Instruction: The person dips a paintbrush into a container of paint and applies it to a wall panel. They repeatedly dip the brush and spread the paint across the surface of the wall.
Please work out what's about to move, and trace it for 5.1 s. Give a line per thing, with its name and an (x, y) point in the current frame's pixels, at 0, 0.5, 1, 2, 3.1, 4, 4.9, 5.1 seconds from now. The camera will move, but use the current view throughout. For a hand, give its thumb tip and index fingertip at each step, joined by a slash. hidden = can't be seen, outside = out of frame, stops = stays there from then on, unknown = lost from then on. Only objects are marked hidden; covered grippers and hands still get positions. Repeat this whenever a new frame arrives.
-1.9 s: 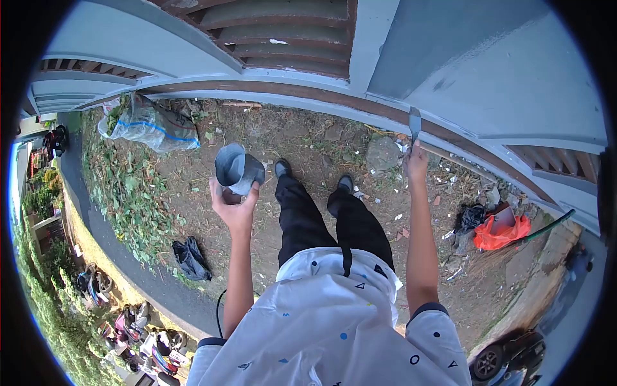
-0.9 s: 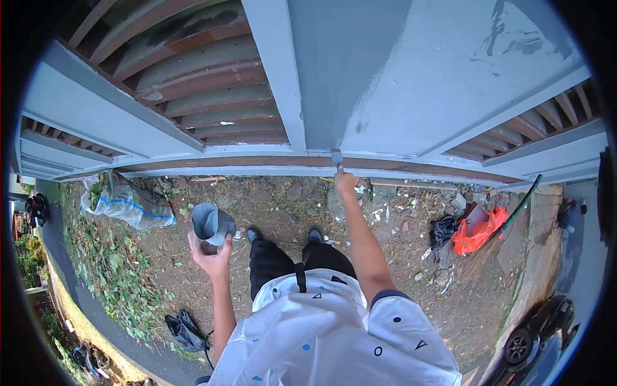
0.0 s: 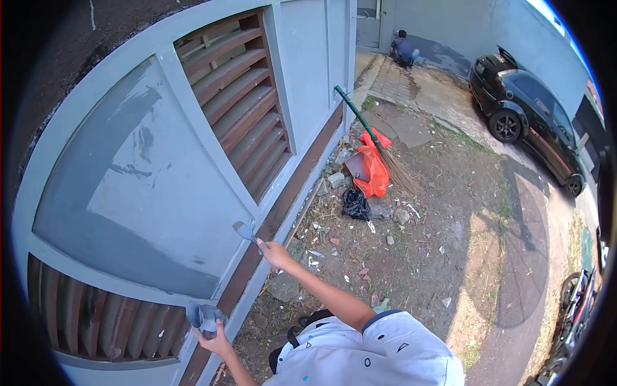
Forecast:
gray plastic paint container: (204, 319) (246, 340) (282, 356) (292, 272) (226, 279) (200, 323) (208, 325) (209, 324)
paintbrush: (250, 236) (340, 261) (338, 300) (296, 243) (228, 260) (168, 243) (168, 223) (107, 230)
left hand: (215, 320)/(194, 321) (259, 344)/(238, 341) (297, 362)/(271, 358) (304, 284)/(279, 278) (238, 290)/(215, 285) (212, 327)/(193, 328) (220, 330)/(201, 329) (222, 329)/(202, 328)
right hand: (256, 238)/(262, 254) (344, 260)/(343, 277) (357, 303)/(357, 296) (308, 240)/(303, 233) (233, 261)/(241, 255) (178, 254)/(188, 266) (176, 233)/(192, 239) (118, 229)/(135, 226)

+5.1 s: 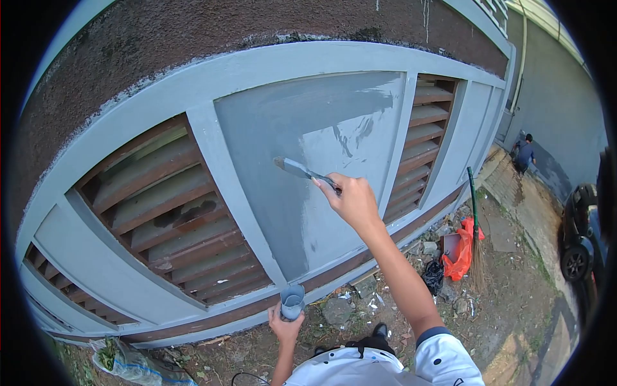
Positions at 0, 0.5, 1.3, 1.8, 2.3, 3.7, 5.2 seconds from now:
gray plastic paint container: (291, 302) (294, 301) (297, 295) (307, 293) (324, 276) (347, 239) (323, 269)
paintbrush: (303, 172) (348, 141) (318, 162) (370, 155) (404, 160) (402, 100) (392, 96)
left hand: (300, 313)/(282, 302) (303, 309)/(285, 299) (305, 305)/(288, 293) (319, 302)/(299, 293) (333, 285)/(313, 276) (355, 251)/(336, 238) (335, 280)/(315, 269)
right hand: (323, 179)/(335, 188) (349, 152)/(361, 162) (332, 168)/(345, 176) (371, 168)/(378, 175) (412, 166)/(415, 170) (415, 112)/(404, 123) (401, 107)/(390, 121)

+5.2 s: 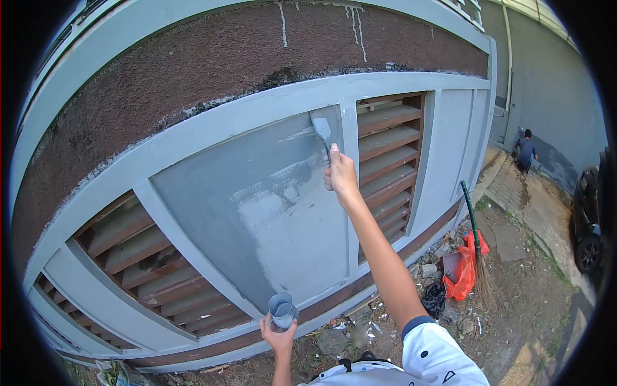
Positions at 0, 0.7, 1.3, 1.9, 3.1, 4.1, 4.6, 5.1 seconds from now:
gray plastic paint container: (281, 311) (278, 314) (268, 320) (268, 319) (263, 318) (262, 322) (243, 328) (245, 330)
paintbrush: (324, 135) (322, 175) (297, 146) (282, 170) (300, 149) (297, 131) (246, 148) (204, 173)
left hand: (293, 321)/(273, 311) (291, 323)/(269, 315) (282, 328)/(261, 321) (281, 328)/(260, 322) (276, 326)/(256, 320) (271, 331)/(252, 322) (254, 338)/(236, 328) (255, 339)/(238, 329)
right hand: (335, 146)/(326, 163) (330, 185)/(325, 205) (312, 160)/(305, 185) (293, 182)/(293, 204) (303, 153)/(316, 162) (305, 132)/(316, 132) (248, 160)/(262, 167) (218, 182)/(222, 168)

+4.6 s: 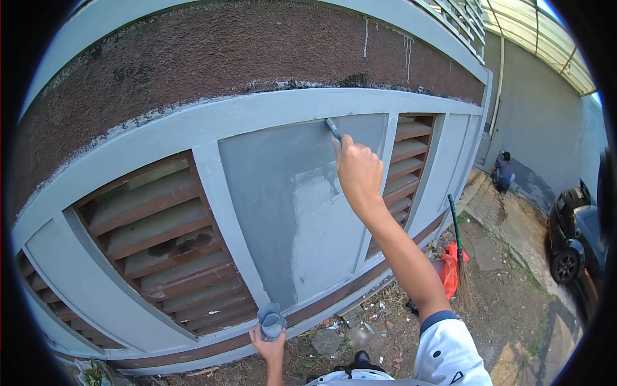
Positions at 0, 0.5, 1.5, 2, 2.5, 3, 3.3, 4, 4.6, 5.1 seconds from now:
gray plastic paint container: (271, 320) (272, 322) (281, 321) (271, 326) (273, 323) (279, 317) (283, 318) (297, 304) (320, 299) (318, 301)
paintbrush: (335, 132) (298, 145) (264, 162) (373, 144) (364, 146) (320, 195) (391, 161) (397, 160) (397, 159) (376, 175)
left hand: (283, 330)/(262, 321) (284, 331)/(264, 322) (294, 331)/(274, 322) (283, 335)/(263, 327) (284, 332)/(264, 323) (289, 326)/(271, 318) (295, 327)/(276, 319) (310, 314)/(290, 306) (329, 309)/(311, 299) (328, 310)/(310, 300)
right hand: (336, 143)/(347, 151) (316, 155)/(319, 144) (281, 162)/(287, 162) (379, 146)/(385, 155) (374, 148)/(378, 151) (337, 197)/(341, 195) (399, 164)/(401, 167) (401, 165)/(402, 168) (400, 165)/(402, 170) (384, 179)/(385, 181)

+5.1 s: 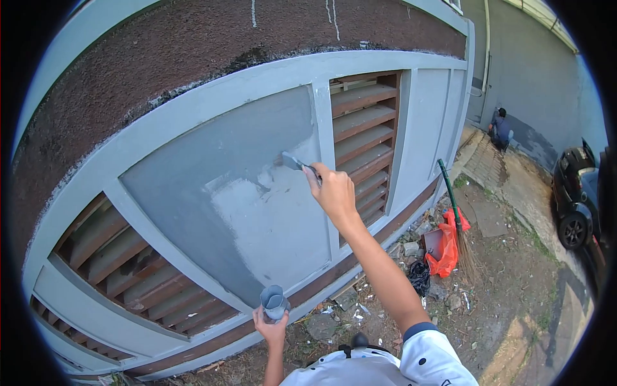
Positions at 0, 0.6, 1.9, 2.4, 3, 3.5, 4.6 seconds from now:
gray plastic paint container: (274, 303) (270, 306) (294, 283) (285, 296) (257, 321) (239, 328) (216, 339)
paintbrush: (299, 165) (308, 160) (302, 261) (302, 191) (260, 246) (280, 197) (314, 195)
left hand: (285, 312)/(265, 302) (281, 315)/(260, 306) (300, 294)/(280, 284) (300, 302)/(276, 298) (272, 325)/(251, 324) (252, 335)/(231, 330) (228, 346)/(210, 340)
right hand: (309, 169)/(314, 170) (316, 170)/(323, 169) (322, 264)/(315, 257) (318, 194)/(320, 189) (271, 252)/(271, 243) (283, 211)/(290, 207) (315, 203)/(320, 201)

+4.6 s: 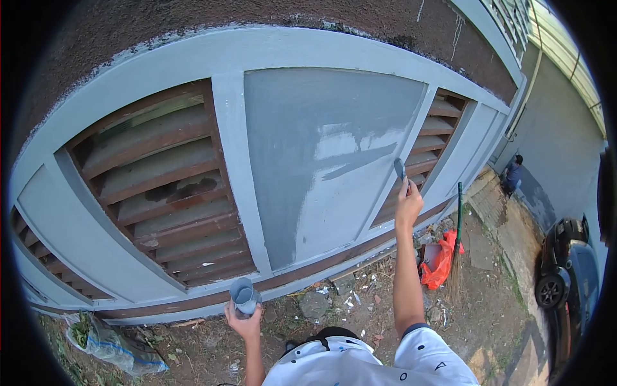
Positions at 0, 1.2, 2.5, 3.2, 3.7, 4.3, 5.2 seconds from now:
gray plastic paint container: (245, 296) (261, 294) (267, 288) (275, 285) (270, 290) (261, 295) (257, 298)
paintbrush: (401, 173) (379, 177) (359, 167) (346, 167) (366, 160) (400, 157) (410, 152)
left hand: (258, 306)/(237, 296) (276, 303)/(254, 296) (281, 297)/(259, 289) (284, 295)/(266, 285) (282, 299)/(262, 290) (275, 302)/(253, 296) (272, 305)/(249, 299)
right hand: (402, 180)/(402, 180) (385, 189)/(386, 187) (367, 182)/(369, 178) (352, 180)/(355, 176) (364, 175)/(367, 175) (405, 168)/(406, 168) (413, 163)/(412, 164)

